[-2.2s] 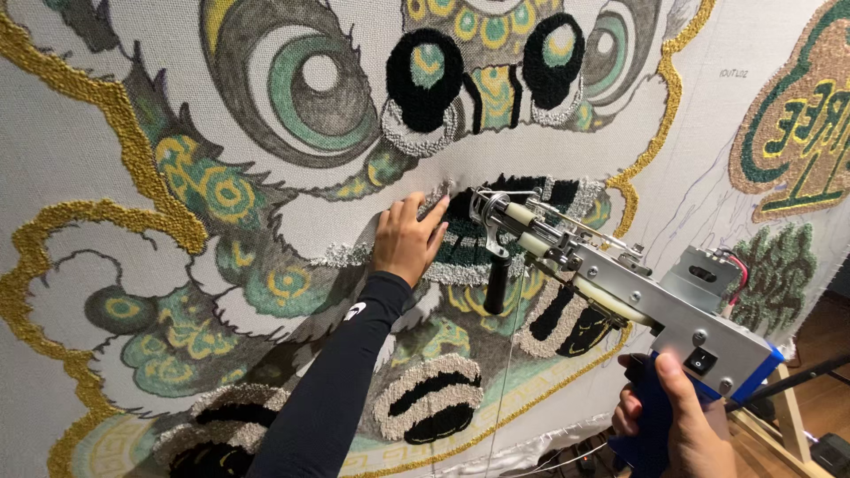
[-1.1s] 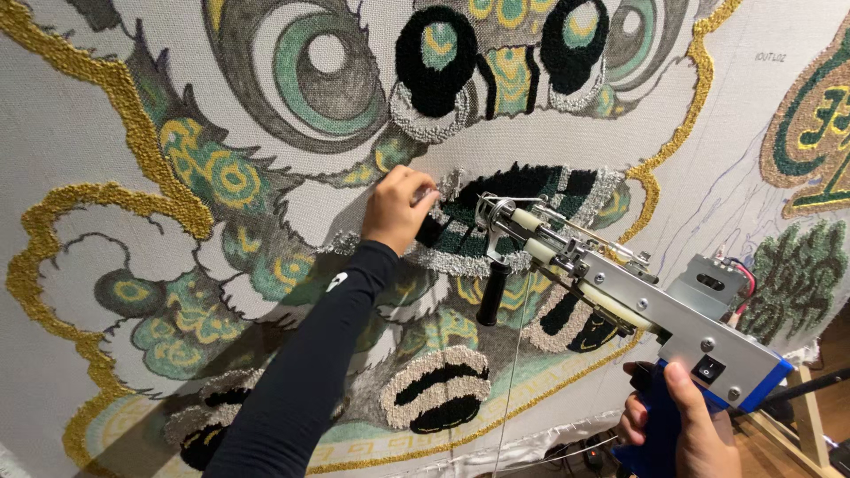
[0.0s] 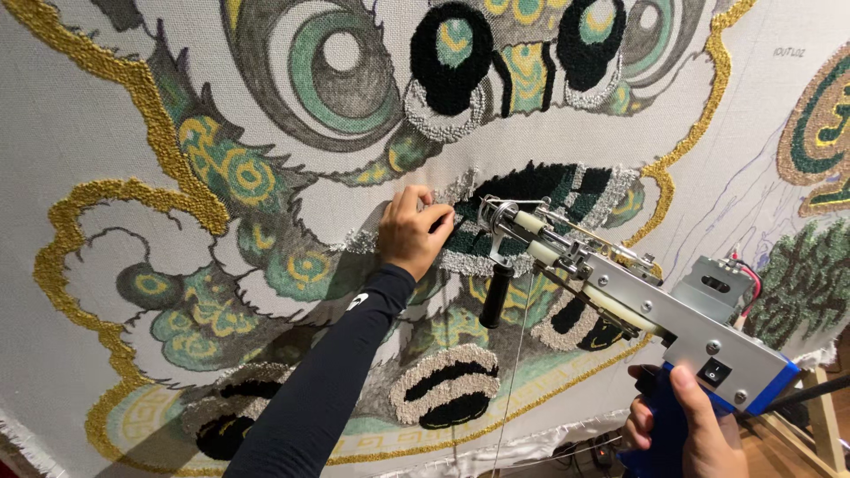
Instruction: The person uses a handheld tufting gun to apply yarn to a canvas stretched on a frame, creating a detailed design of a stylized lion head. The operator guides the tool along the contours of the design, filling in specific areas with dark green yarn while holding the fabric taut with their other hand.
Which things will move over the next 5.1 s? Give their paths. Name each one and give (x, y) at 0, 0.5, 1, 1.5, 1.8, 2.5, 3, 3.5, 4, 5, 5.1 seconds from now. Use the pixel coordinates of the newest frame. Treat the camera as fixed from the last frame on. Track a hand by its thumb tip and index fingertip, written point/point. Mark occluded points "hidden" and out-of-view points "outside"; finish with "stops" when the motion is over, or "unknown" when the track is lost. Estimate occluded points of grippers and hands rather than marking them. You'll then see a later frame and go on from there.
silver and blue tufting gun: (643, 304) (639, 305) (637, 303) (624, 303) (613, 304) (582, 310) (567, 312) (567, 310) (579, 314) (510, 296) (498, 299)
left hand: (449, 216)/(445, 215) (434, 235)/(428, 211) (405, 255)/(379, 202) (403, 246)/(374, 199) (415, 259)/(376, 209) (475, 308)/(477, 302) (463, 311)/(468, 309) (466, 311)/(468, 312) (470, 313)/(474, 313) (439, 293)/(433, 302) (431, 292)/(429, 298)
right hand: (683, 372)/(644, 377) (680, 368)/(633, 377) (681, 362)/(628, 374) (669, 364)/(620, 374) (657, 367)/(613, 374) (631, 370)/(595, 380) (616, 368)/(589, 386) (615, 374)/(589, 387) (629, 368)/(596, 383) (513, 363)/(527, 375) (500, 369)/(516, 369)

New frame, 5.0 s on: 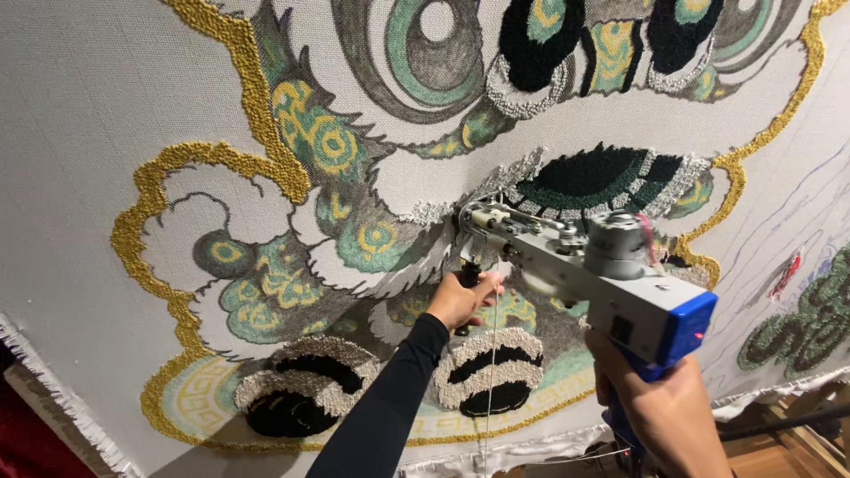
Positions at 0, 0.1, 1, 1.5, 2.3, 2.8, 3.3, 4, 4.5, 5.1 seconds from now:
silver and blue tufting gun: (578, 279) (566, 281) (608, 279) (611, 262) (646, 261) (695, 287) (655, 296) (641, 290) (605, 280) (610, 277)
left hand: (497, 275)/(487, 284) (489, 274)/(483, 281) (479, 267)/(471, 275) (493, 251)/(486, 262) (534, 262)/(534, 258) (556, 276)/(556, 277) (531, 291)/(534, 291) (525, 285)/(526, 289) (507, 277)/(506, 281) (489, 260)/(484, 270)
right hand: (592, 341)/(604, 354) (581, 346)/(595, 347) (600, 320)/(580, 343) (610, 311)/(596, 334) (683, 327)/(678, 355) (733, 355)/(686, 344) (690, 363)/(668, 367) (677, 359)/(644, 360) (625, 347)/(628, 367) (606, 333)/(592, 351)

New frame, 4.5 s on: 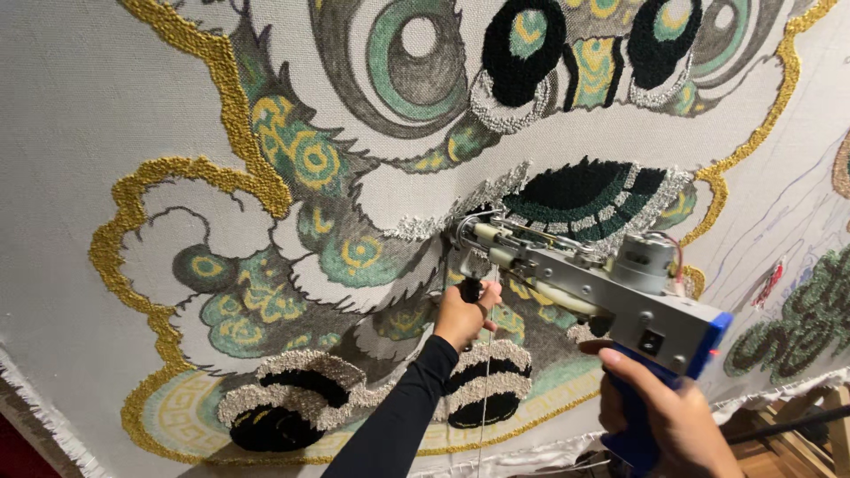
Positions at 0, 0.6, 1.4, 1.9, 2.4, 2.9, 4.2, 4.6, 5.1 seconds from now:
silver and blue tufting gun: (592, 292) (596, 289) (608, 265) (641, 285) (688, 307) (682, 307) (693, 335) (686, 337) (674, 341)
left hand: (496, 287)/(496, 291) (479, 271)/(474, 280) (492, 248)/(485, 257) (525, 274)/(529, 274) (544, 287)/(544, 284) (523, 270)/(501, 263) (473, 251)/(467, 248) (539, 302)/(518, 294) (550, 315)/(549, 305)
right hand: (611, 360)/(614, 380) (592, 346)/(577, 364) (606, 323)/(593, 344) (670, 356)/(626, 351) (719, 376)/(666, 366) (732, 372)/(659, 370) (767, 417)/(666, 392) (766, 414)/(666, 395) (736, 389)/(665, 397)

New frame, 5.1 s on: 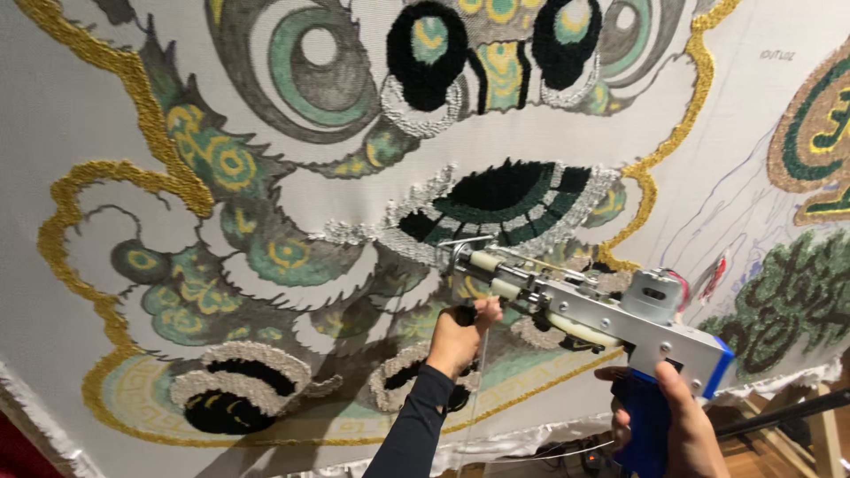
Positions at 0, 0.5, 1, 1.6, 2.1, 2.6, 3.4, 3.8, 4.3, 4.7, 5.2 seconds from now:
silver and blue tufting gun: (608, 323) (634, 322) (647, 326) (634, 320) (640, 277) (626, 256) (629, 257) (625, 258) (667, 268) (656, 277) (648, 272)
left hand: (494, 302)/(498, 294) (511, 314)/(509, 324) (516, 330)/(518, 329) (509, 333)/(506, 348) (534, 273)/(520, 270) (526, 250)/(518, 256) (526, 252)/(514, 261) (525, 252)/(512, 262) (475, 182)/(462, 186) (456, 186)/(450, 187) (460, 179)/(454, 183)
right hand: (662, 365)/(605, 378) (668, 351)/(656, 376) (686, 361)/(678, 380) (673, 357)/(667, 372) (690, 331)/(656, 342) (659, 314)/(647, 324) (660, 308)/(643, 327) (656, 311)/(642, 325) (706, 338)/(667, 344) (697, 342)/(655, 347) (685, 333)/(672, 330)

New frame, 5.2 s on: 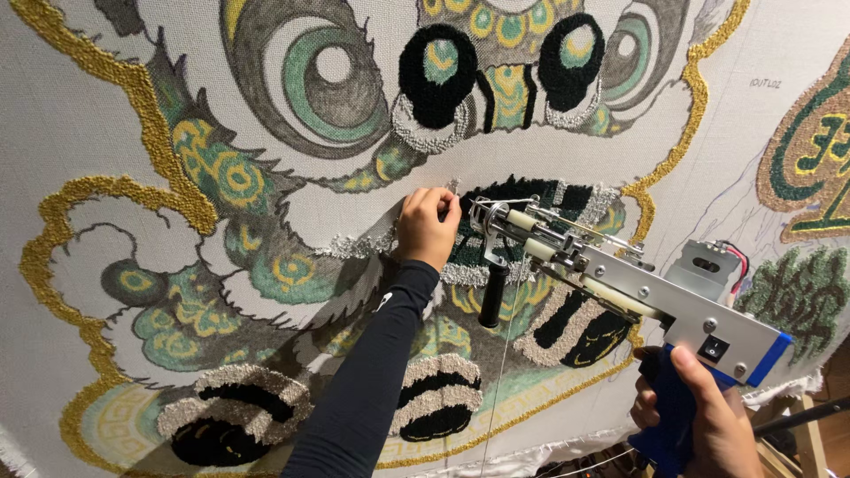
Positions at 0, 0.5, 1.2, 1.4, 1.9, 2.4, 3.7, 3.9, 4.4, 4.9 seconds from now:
silver and blue tufting gun: (641, 292) (620, 284) (608, 281) (604, 280) (576, 258) (550, 253) (580, 235) (589, 233) (641, 245) (664, 253)
left hand: (455, 198)/(448, 203) (446, 201)/(443, 201) (446, 200)/(443, 200) (448, 202)/(445, 203) (483, 274)/(478, 297) (448, 261)/(440, 265) (463, 236)/(439, 228) (473, 240)/(466, 246) (531, 259)/(533, 251) (533, 256)/(538, 257)
right hand: (681, 352)/(666, 349) (658, 339)/(635, 350) (641, 335)/(624, 348) (633, 336)/(622, 350) (603, 314)/(603, 325) (566, 316)/(566, 328) (592, 290)/(581, 305) (607, 295)/(583, 303) (684, 309)/(628, 307) (702, 319)/(642, 313)

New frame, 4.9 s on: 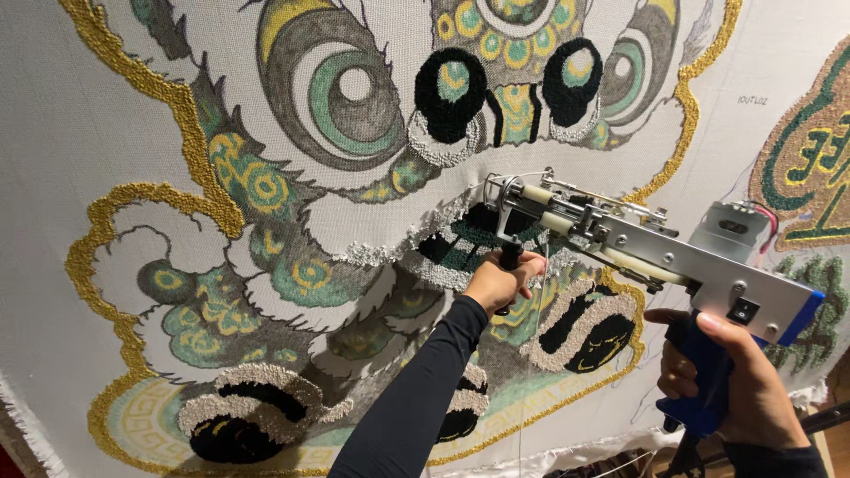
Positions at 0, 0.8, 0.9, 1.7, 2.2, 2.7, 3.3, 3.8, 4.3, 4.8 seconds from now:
silver and blue tufting gun: (664, 258) (663, 275) (655, 275) (629, 274) (568, 262) (588, 276) (600, 262) (611, 251) (652, 265) (641, 275)
left hand: (539, 264)/(544, 265) (539, 281)/(542, 279) (536, 277)/(538, 278) (527, 289)/(526, 293) (502, 270)/(500, 274) (485, 262)/(460, 259) (492, 247)/(470, 249) (512, 250)/(503, 254) (544, 265)/(545, 265) (541, 276)/(540, 273)
right hand: (703, 317)/(646, 315) (706, 337)/(645, 334) (697, 333)/(642, 337) (669, 328)/(624, 336) (584, 322)/(588, 336) (589, 326)/(572, 346) (604, 309)/(582, 332) (629, 298)/(592, 314) (689, 317)/(646, 331) (676, 326)/(626, 332)

